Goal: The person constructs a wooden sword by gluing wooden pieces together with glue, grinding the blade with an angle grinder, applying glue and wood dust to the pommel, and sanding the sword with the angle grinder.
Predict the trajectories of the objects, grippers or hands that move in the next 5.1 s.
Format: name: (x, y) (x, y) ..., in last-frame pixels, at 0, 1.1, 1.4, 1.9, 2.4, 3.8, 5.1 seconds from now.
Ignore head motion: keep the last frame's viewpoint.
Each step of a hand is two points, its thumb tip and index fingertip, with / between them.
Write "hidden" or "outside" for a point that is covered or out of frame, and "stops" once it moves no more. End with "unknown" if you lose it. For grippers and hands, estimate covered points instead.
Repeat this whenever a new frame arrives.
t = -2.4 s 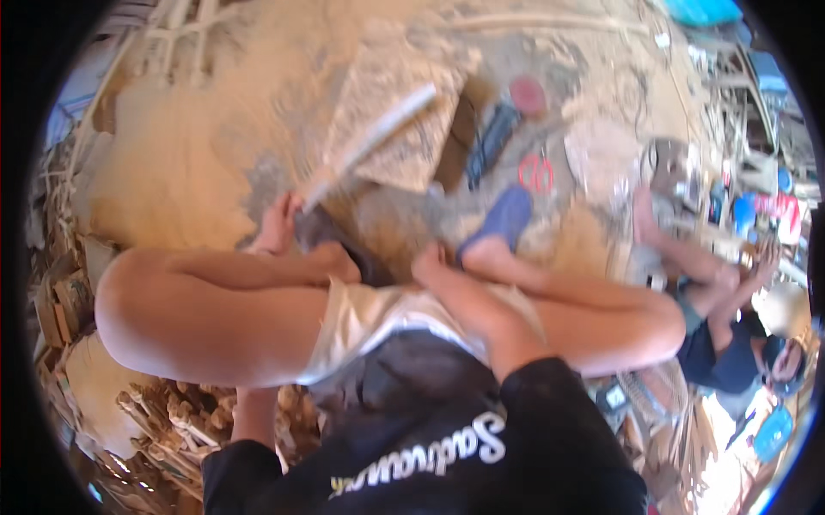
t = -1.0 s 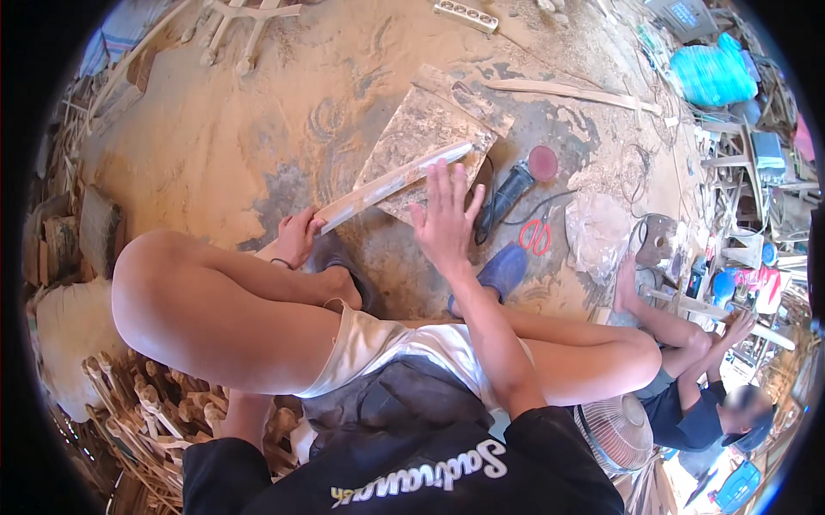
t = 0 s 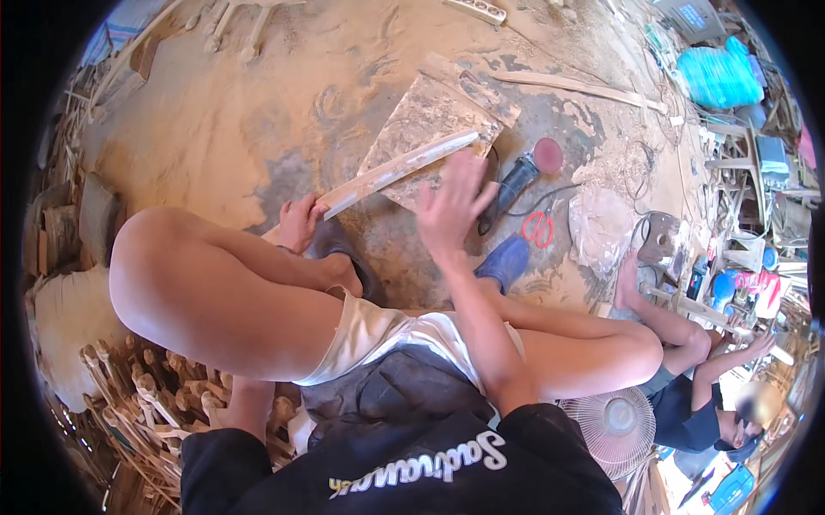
wooden sword: (363, 185) (361, 168) (373, 183) (321, 211) (317, 214) (365, 190) (374, 170)
left hand: (322, 205)/(321, 201) (326, 209)/(318, 202) (323, 210)/(316, 197) (222, 243)/(216, 238) (209, 236)/(208, 235) (224, 247)/(222, 235) (231, 240)/(230, 229)
right hand: (410, 193)/(436, 157) (470, 209)/(472, 210) (442, 218)/(448, 224) (439, 223)/(445, 231) (483, 167)/(480, 170) (552, 149)/(553, 162) (447, 262)/(448, 261)

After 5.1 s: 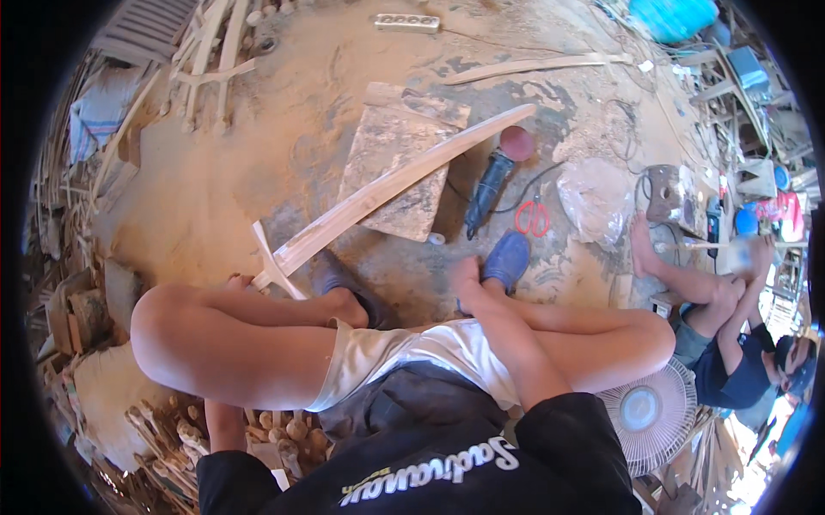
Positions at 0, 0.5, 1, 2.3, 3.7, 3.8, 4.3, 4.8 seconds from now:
wooden sword: (361, 203) (382, 192) (379, 197) (374, 203) (372, 210) stops
small white glue bottle: (436, 238) (436, 238) (436, 238) (436, 238) (435, 231) (400, 222) (388, 211) (394, 207)
left hand: (246, 295)/(243, 286) (264, 287)/(263, 279) (270, 287)/(264, 281) (273, 285)/(267, 281) (282, 287)/(277, 277) stops
right hand: (455, 274)/(456, 273) (405, 286)/(406, 287) (464, 146)/(462, 157) (379, 189)/(454, 174) (425, 237)/(436, 228) (392, 227)/(405, 220) (381, 212)/(397, 213) (385, 208)/(399, 206)

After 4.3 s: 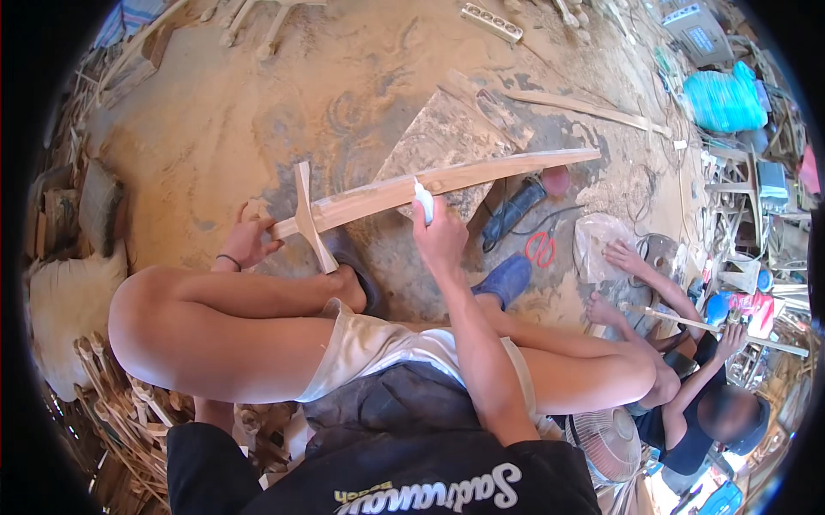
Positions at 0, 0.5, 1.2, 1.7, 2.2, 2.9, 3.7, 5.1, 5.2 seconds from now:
wooden sword: (393, 193) (392, 191) (400, 182) (398, 180) (399, 181) (396, 163) (396, 172) stops
small white glue bottle: (423, 202) (430, 200) (538, 190) (539, 176) (565, 198) (553, 272) stops
left hand: (277, 244)/(274, 231) (277, 244)/(274, 230) (271, 242)/(266, 229) (271, 243)/(266, 228) (275, 242)/(267, 225) (266, 217)/(256, 203) (258, 212)/(252, 196) stops
right hand: (417, 201)/(430, 206) (422, 199)/(434, 200) (529, 186)/(535, 189) (530, 173)/(536, 178) (555, 196)/(555, 195) (542, 286)/(542, 291) (539, 265)/(540, 268) (510, 182)/(538, 162) (527, 180)/(562, 170)

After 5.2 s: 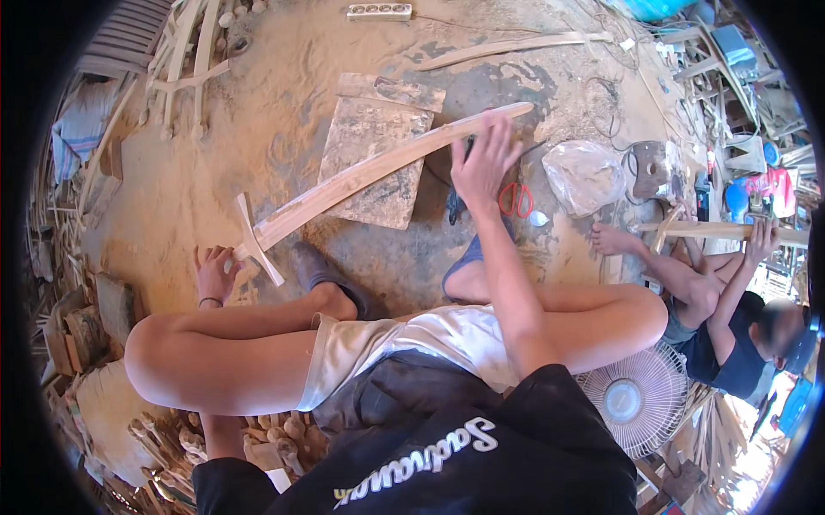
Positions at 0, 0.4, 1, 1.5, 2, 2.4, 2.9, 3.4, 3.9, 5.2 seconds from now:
wooden sword: (344, 184) (342, 184) (336, 181) (327, 183) (118, 66) hidden (174, 32) (186, 40) hidden (179, 89)
angle grinder with sanding disc: (456, 201) (456, 201) (456, 201) (444, 175) (574, 187) hidden outside outside (723, 468) (766, 420)
left hand: (240, 263)/(231, 252) (237, 262)/(230, 251) (242, 253)/(244, 251) (260, 270)/(256, 265) (144, 163)/(147, 172) (122, 159)/(125, 172) (204, 199)/(216, 177) (273, 143)/(266, 141) (161, 176)/(151, 179) (269, 154)/(268, 161)
right hand: (457, 139)/(487, 114) (527, 179)/(526, 183) (479, 184)/(484, 192) (479, 161)/(475, 168) (555, 165)/(558, 165) (524, 166)/(514, 161) (538, 154)/(530, 150) (522, 156)/(526, 149) (451, 157)/(480, 136) (500, 179)/(544, 147)

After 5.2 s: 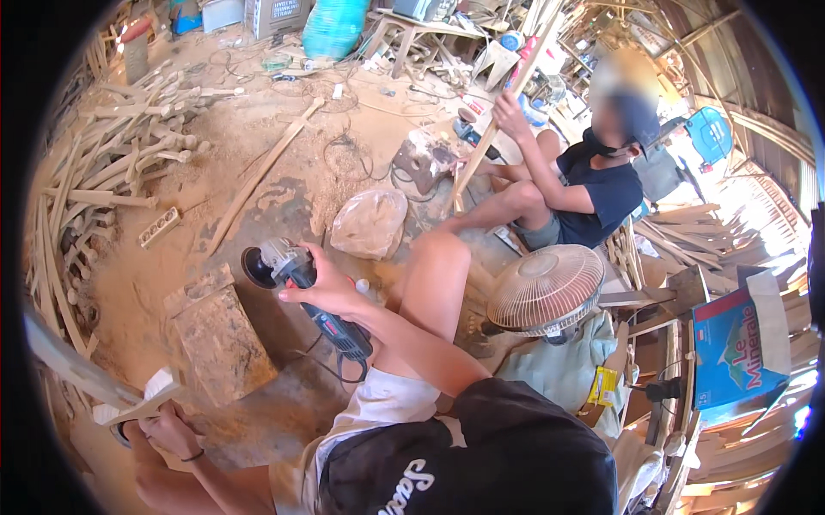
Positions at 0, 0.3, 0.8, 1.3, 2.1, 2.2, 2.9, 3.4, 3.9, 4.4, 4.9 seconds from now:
wooden sword: (84, 373) (87, 358) (79, 357) (92, 424) (111, 397) (113, 394) (120, 377) (128, 381) (133, 379) (133, 372) (135, 368)
angle grinder with sanding disc: (313, 296) (309, 307) (286, 320) (267, 321) (289, 330) (291, 328) (295, 327) (297, 338) (297, 352) stops
left hand: (160, 389)/(163, 394) (157, 377)/(159, 380) (154, 370)/(161, 381) (146, 393)/(152, 395) (170, 350)/(178, 366) (175, 347)/(182, 363) (185, 345)/(189, 357) (190, 341)/(196, 355) stops
right hand: (284, 297)/(297, 247) (280, 301)/(296, 255) (258, 307)/(283, 255) (236, 311)/(260, 267) (267, 339)/(280, 305) (269, 336)/(283, 307) (271, 326)/(290, 296) (275, 340)/(294, 301) (272, 350)/(286, 313) stops

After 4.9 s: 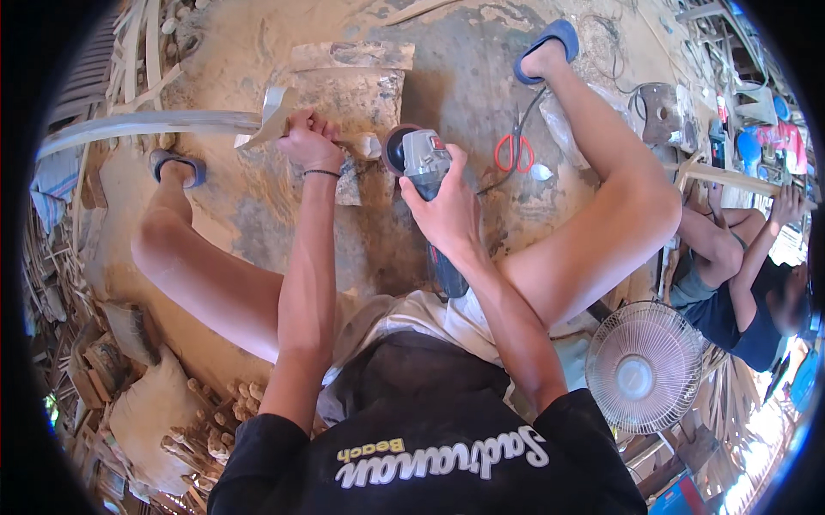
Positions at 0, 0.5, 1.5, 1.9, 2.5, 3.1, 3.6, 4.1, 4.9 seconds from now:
wooden sword: (200, 122) (201, 110) (201, 90) hidden hidden hidden (57, 185) (56, 186) (62, 182)
angle grinder with sanding disc: (432, 200) (434, 194) (431, 191) (450, 177) (400, 252) (412, 227) (376, 247) (362, 234) (366, 221)
left hand: (305, 106)/(304, 122) (303, 98)/(301, 114) (302, 89)/(305, 99) (178, 51)/(164, 90) (115, 103)/(110, 148) (108, 114)/(103, 158) (119, 108)/(113, 147) stops
right hand: (407, 181)/(452, 147) (408, 177)/(455, 143) (407, 178)/(454, 145) (422, 170)/(477, 136) (359, 280)/(438, 163) (362, 262)/(454, 139) (328, 277)/(413, 164) (317, 263)/(392, 160) (318, 252)/(396, 150)

